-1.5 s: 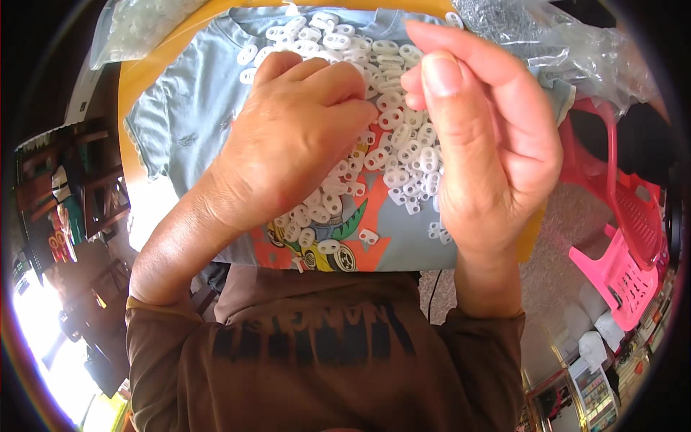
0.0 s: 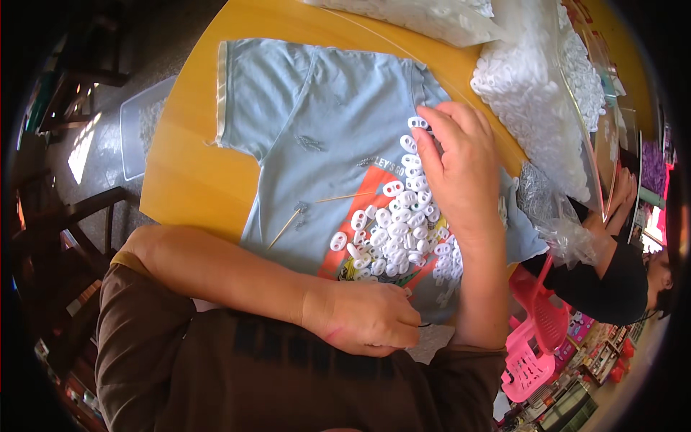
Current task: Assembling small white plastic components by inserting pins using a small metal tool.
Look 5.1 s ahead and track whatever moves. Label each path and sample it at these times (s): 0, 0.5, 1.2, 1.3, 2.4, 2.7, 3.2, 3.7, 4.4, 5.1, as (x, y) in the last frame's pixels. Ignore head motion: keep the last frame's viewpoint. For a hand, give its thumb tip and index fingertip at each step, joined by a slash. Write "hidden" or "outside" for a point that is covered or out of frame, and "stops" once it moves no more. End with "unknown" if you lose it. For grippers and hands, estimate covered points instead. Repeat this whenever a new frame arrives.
small metal pin: hidden hidden hidden hidden (453, 194) (456, 203) (460, 217) (462, 215) (465, 213) (459, 215)
left hand: (396, 348)/(395, 341) (399, 348)/(404, 342) (405, 340)/(407, 332) (406, 340)/(409, 332) (412, 317)/(440, 316) (412, 233)/(455, 232) (439, 208)/(466, 199) (437, 218)/(456, 214) (444, 217)/(461, 191) (445, 215)/(462, 196)
right hand: (423, 133)/(430, 116) (395, 148)/(399, 136) (360, 123)/(363, 111) (354, 111)/(357, 103) (457, 203)/(456, 196) (450, 233)/(446, 225) (469, 226)/(456, 218) (467, 228)/(449, 218) (477, 219)/(462, 212) (468, 220)/(458, 213)

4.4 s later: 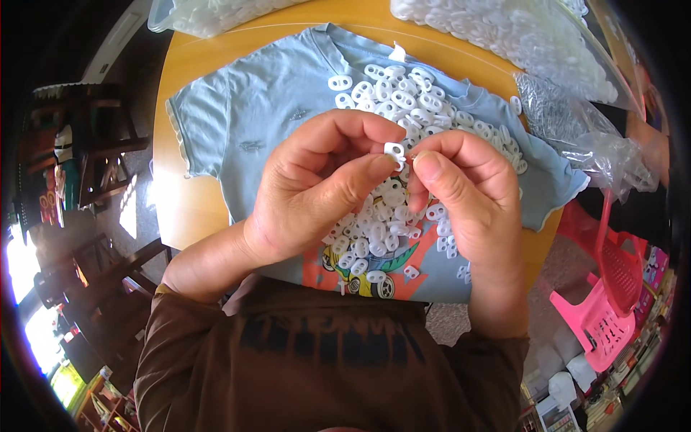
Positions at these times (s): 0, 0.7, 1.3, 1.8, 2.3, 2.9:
small white plastic component: (395, 154) (398, 157) (407, 162) (403, 152) (407, 157) (397, 157)
left hand: (380, 172)/(393, 133) (383, 170)/(397, 139) (383, 169)/(405, 152) (392, 166)/(403, 141) (385, 169)/(403, 149) (377, 168)/(389, 143)
right hand: (426, 160)/(410, 159) (420, 167)/(408, 162) (413, 168)/(419, 166) (417, 166)/(420, 154) (413, 165)/(417, 157) (420, 165)/(429, 153)

